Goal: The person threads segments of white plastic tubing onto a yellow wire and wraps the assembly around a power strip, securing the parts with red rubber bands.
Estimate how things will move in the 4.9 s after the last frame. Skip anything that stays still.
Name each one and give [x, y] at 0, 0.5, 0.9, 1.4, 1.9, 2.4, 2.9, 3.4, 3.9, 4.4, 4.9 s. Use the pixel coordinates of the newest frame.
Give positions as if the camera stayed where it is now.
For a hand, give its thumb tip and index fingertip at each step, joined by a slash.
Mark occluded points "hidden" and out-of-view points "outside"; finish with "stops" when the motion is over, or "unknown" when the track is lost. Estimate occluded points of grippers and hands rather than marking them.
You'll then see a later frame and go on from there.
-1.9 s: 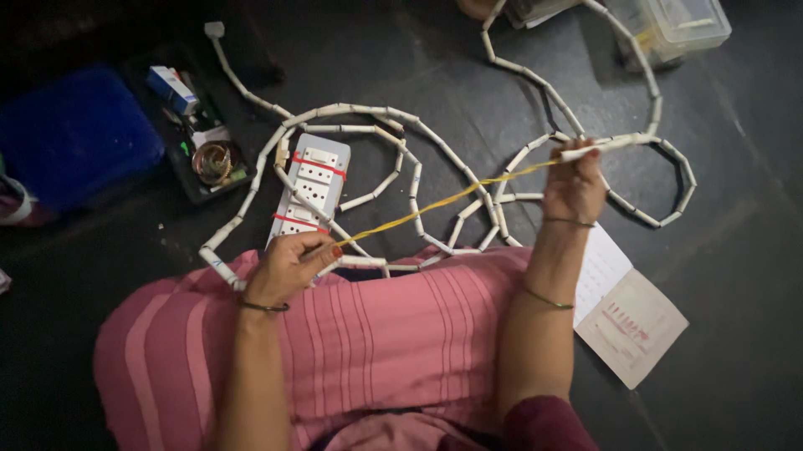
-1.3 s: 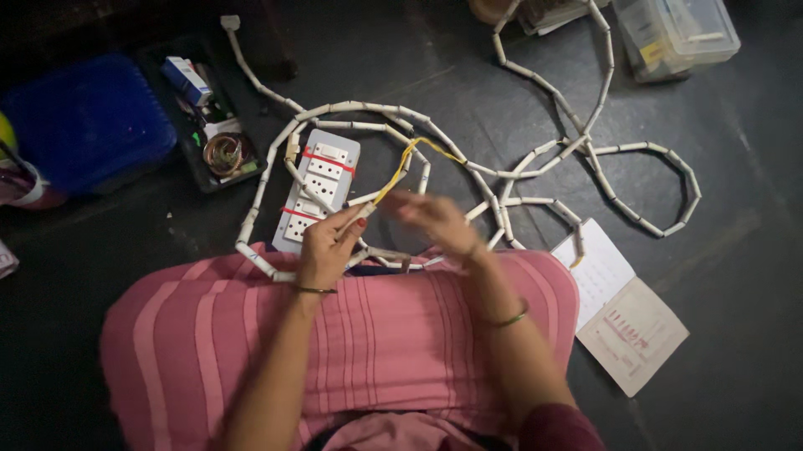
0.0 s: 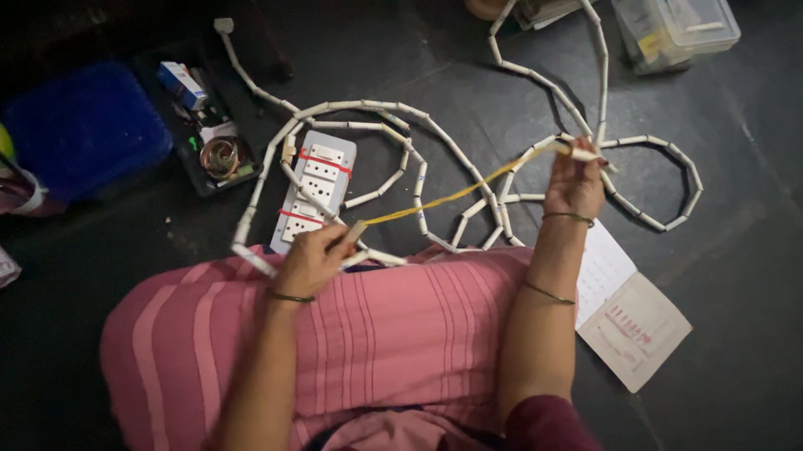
yellow wire strung with white tube segments: [449, 198] [426, 190] [419, 189] [425, 190] [412, 158] [426, 212] [471, 167] [408, 162] [466, 212] [419, 140] [434, 200]
left hand: [354, 239]/[350, 241] [360, 232]/[349, 211] [344, 234]/[344, 227] [314, 227]/[310, 224] [364, 229]/[359, 214] [371, 250]/[371, 212] [336, 286]/[350, 251] [407, 264]/[402, 273] [372, 273]/[375, 278] [373, 252]/[384, 234] [393, 238]/[343, 202]
right hand: [599, 156]/[591, 144] [363, 220]/[359, 215] [469, 162]/[448, 168] [561, 154]/[557, 148] [465, 164]/[457, 167] [381, 262]/[359, 232] [488, 151]/[476, 150] [388, 196]/[375, 201] [598, 159]/[596, 154] [502, 151]/[481, 147] [366, 221]/[356, 219]

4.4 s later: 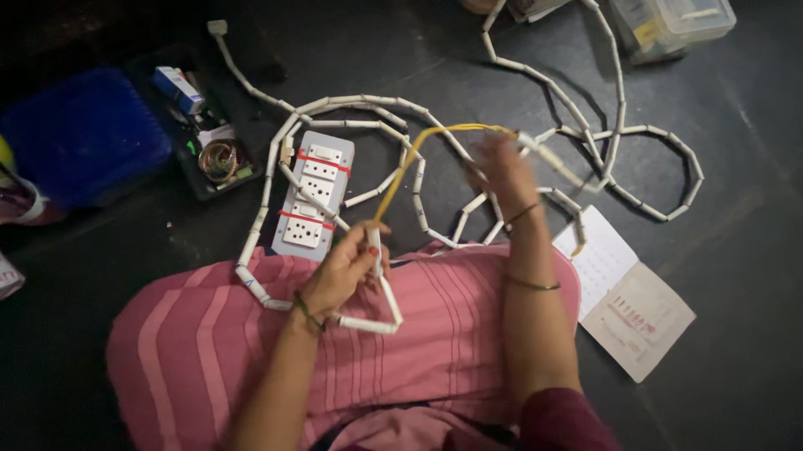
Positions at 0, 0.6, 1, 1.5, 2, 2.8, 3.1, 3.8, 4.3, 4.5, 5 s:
yellow wire strung with white tube segments: [420, 138] [437, 198] [443, 165] [457, 217] [417, 226] [405, 195] [414, 206] [411, 165] [417, 179] [411, 199] [435, 177]
left hand: [376, 252]/[387, 233] [396, 237]/[345, 201] [392, 239]/[403, 240] [341, 276]/[359, 270] [373, 238]/[380, 232] [363, 223]/[361, 217] [325, 243]/[326, 244] [356, 229]/[350, 234] [369, 228]/[364, 226] [362, 235]/[357, 232] [340, 243]/[336, 245]
right hand: [504, 148]/[483, 143] [368, 221]/[358, 219] [449, 172]/[431, 175] [612, 157]/[599, 150] [454, 179]/[442, 197] [422, 189]/[399, 194] [503, 158]/[485, 160] [469, 162]/[445, 164] [398, 196]/[381, 199] [482, 167]/[464, 167] [532, 150]/[512, 143]

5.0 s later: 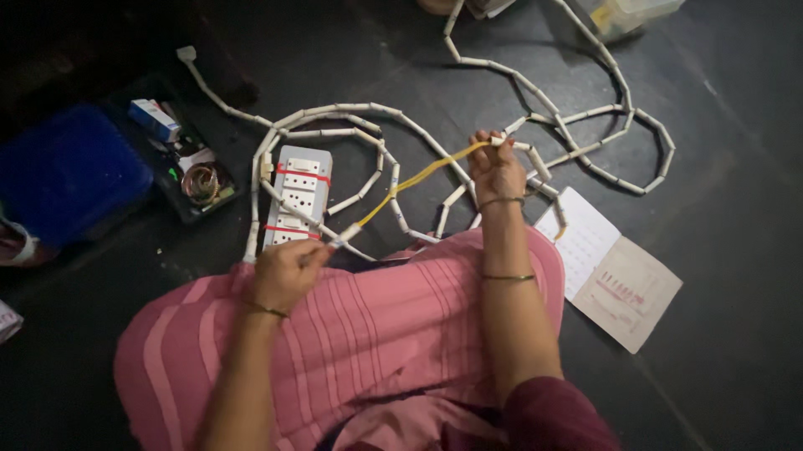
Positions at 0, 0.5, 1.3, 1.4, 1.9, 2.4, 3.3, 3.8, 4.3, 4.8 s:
yellow wire strung with white tube segments: [420, 175] [412, 165] [442, 183] [445, 180] [399, 155] [406, 195] [392, 202] [383, 184] [396, 198] [446, 187]
left hand: [334, 247]/[330, 250] [366, 223]/[358, 226] [346, 242]/[340, 238] [347, 241]/[342, 238] [352, 226]/[348, 222] [323, 230]/[318, 235] [340, 234]/[347, 233] [341, 221]/[338, 223] [366, 232]/[360, 237] [343, 248]/[336, 252]
right hand: [512, 139]/[492, 135] [364, 220]/[344, 212] [546, 144]/[531, 136] [546, 144]/[527, 136] [363, 220]/[349, 225] [508, 153]/[498, 147] [408, 190]/[400, 200] [380, 210]/[398, 177] [416, 184]/[403, 186] [547, 143]/[528, 145]

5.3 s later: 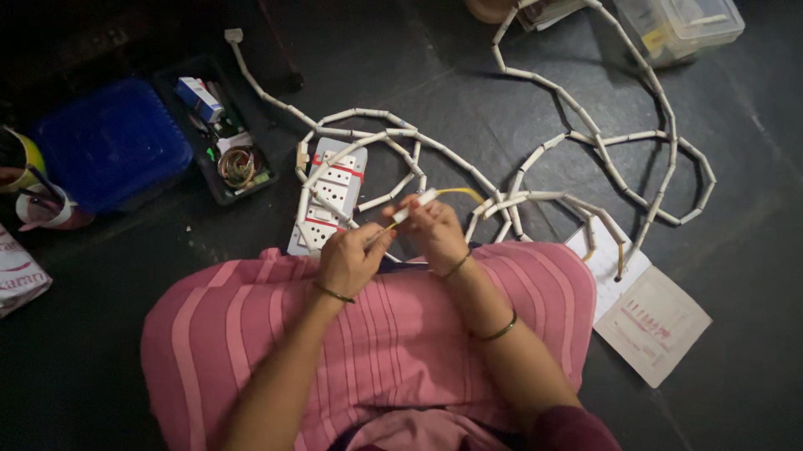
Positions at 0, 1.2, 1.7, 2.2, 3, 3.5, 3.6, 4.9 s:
yellow wire strung with white tube segments: [445, 192] [443, 175] [456, 207] [422, 184] [473, 218] [465, 188] [457, 187] [456, 189]
left hand: [392, 231]/[384, 239] [389, 237]/[380, 242] [375, 245]/[370, 248] [391, 238]/[387, 241] [379, 256]/[369, 264] [399, 243]/[392, 250] [392, 233]/[387, 241] [398, 235]/[380, 250]
right hand: [409, 205]/[396, 210] [423, 199]/[411, 202] [585, 163]/[568, 156] [439, 207]/[423, 199] [601, 167]/[589, 161] [458, 196]/[436, 189] [427, 203]/[398, 210] [404, 223]/[392, 221]

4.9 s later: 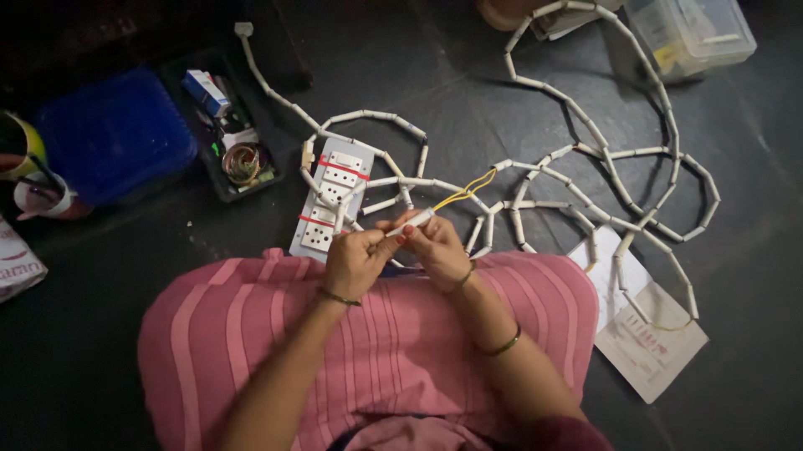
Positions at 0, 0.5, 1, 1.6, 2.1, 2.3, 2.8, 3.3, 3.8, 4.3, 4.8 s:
yellow wire strung with white tube segments: [462, 194] [490, 217] [463, 191] [514, 221] [533, 208] [526, 237] [484, 189] [480, 197] [444, 183] [448, 218] [424, 197]
left hand: [402, 238]/[383, 252] [379, 259]/[375, 260] [395, 233]/[394, 229] [379, 244]/[367, 240] [187, 182]/[188, 156] [74, 263]/[68, 230] [198, 431]/[194, 385] [404, 261]/[406, 251] [392, 236]/[401, 246] [385, 259]/[389, 261] [376, 240]/[388, 243]
right hand: [408, 226]/[397, 223] [611, 176]/[592, 166] [431, 216]/[416, 203] [676, 181]/[660, 176] outside/[802, 179] [752, 175]/[741, 170] [577, 131]/[565, 123] [568, 149]/[547, 143] [408, 228]/[392, 228] [536, 175]/[517, 170] [382, 247]/[367, 232]

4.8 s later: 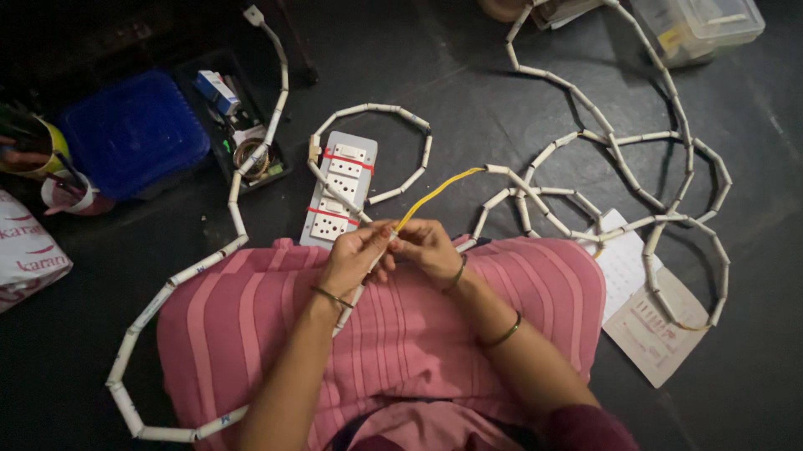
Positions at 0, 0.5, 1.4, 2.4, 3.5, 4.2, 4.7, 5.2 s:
yellow wire strung with white tube segments: [433, 192] [438, 217] [434, 203] [425, 185] [429, 174] [473, 211] [424, 181] [458, 225]
left hand: [386, 235]/[398, 238] [390, 270]/[392, 278] [382, 259]/[388, 263] [380, 243]/[372, 233] [381, 248]/[386, 245] [374, 278]/[377, 270] [385, 257]/[385, 257] [378, 284]/[378, 283]
right hand: [392, 242]/[376, 227] [520, 167]/[511, 162] [447, 200]/[433, 198] [384, 246]/[376, 249] [391, 242]/[372, 236] [577, 155]/[565, 146] [405, 226]/[392, 229] [552, 163]/[548, 155]

